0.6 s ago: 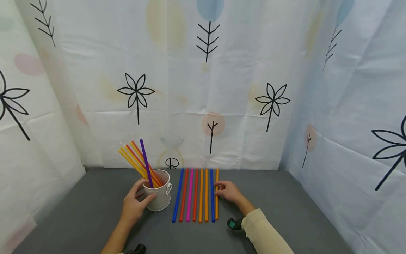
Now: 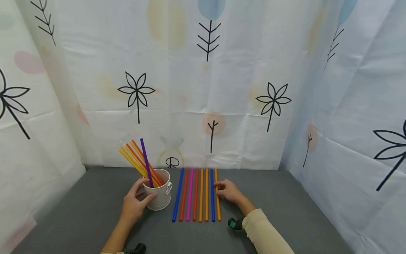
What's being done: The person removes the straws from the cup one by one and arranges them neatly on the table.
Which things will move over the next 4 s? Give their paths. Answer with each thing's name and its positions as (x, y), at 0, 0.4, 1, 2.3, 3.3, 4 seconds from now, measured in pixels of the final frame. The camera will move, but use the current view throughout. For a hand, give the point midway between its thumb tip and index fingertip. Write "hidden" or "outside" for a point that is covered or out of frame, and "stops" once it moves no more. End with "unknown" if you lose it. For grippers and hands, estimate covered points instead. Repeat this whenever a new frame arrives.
right hand: (214, 191) (215, 191) (216, 187) (198, 165) (154, 173) (148, 176)

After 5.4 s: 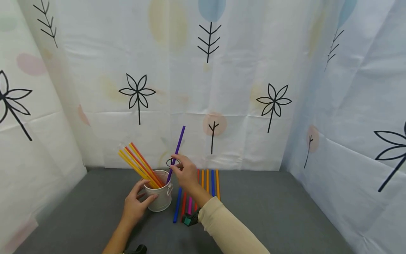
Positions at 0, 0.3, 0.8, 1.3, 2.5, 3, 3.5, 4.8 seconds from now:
thick purple straw: (176, 155) (183, 153) (202, 150) (218, 169) (224, 196) stops
right hand: (169, 161) (178, 154) (199, 150) (216, 164) (220, 190) (220, 190) (221, 188) (199, 173)

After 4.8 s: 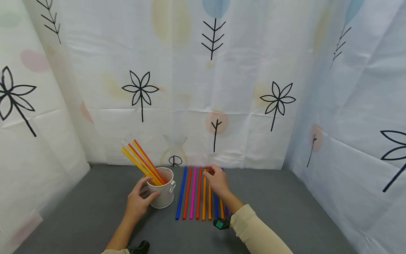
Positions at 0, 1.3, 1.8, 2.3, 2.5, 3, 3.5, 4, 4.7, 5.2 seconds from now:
thin red wrapped straw: (152, 166) (152, 166) (151, 166) (156, 163) (158, 163) (164, 154) (183, 141) (209, 142) (229, 166) (235, 186)
right hand: (202, 171) (158, 172) (151, 174) (152, 175) (153, 174) (158, 167) (176, 147) (203, 144) (226, 164) (231, 183)

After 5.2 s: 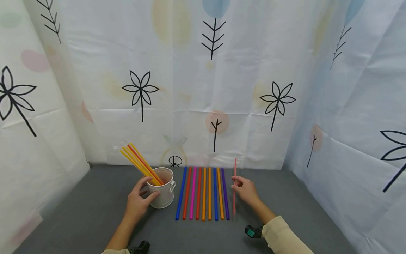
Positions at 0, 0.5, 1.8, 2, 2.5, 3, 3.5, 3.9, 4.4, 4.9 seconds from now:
thin red wrapped straw: (235, 186) (238, 194) (240, 194) stops
right hand: (231, 183) (233, 191) (238, 191) (240, 191) (242, 189) (236, 180) (217, 173) (199, 169) (177, 167) (158, 172)

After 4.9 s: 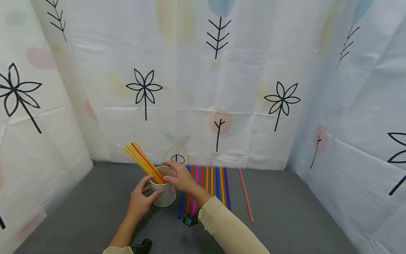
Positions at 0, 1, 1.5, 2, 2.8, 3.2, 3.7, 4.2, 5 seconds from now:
thin yellow wrapped straw: (152, 167) (154, 165) (159, 162) (168, 152) (201, 136) (221, 138) (241, 149) (252, 166) (255, 191)
right hand: (161, 170) (153, 176) (155, 173) (162, 163) (194, 140) (216, 141) (237, 151) (247, 167) (251, 190)

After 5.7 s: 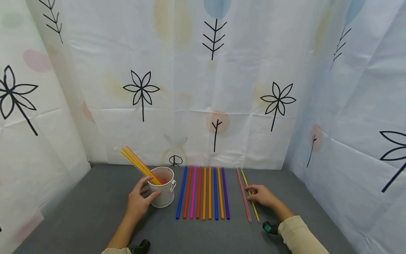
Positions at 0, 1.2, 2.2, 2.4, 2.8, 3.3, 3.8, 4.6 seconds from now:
right hand: (246, 195) (245, 194) (234, 177) (226, 173) (208, 168) (189, 167) (167, 170) (152, 177)

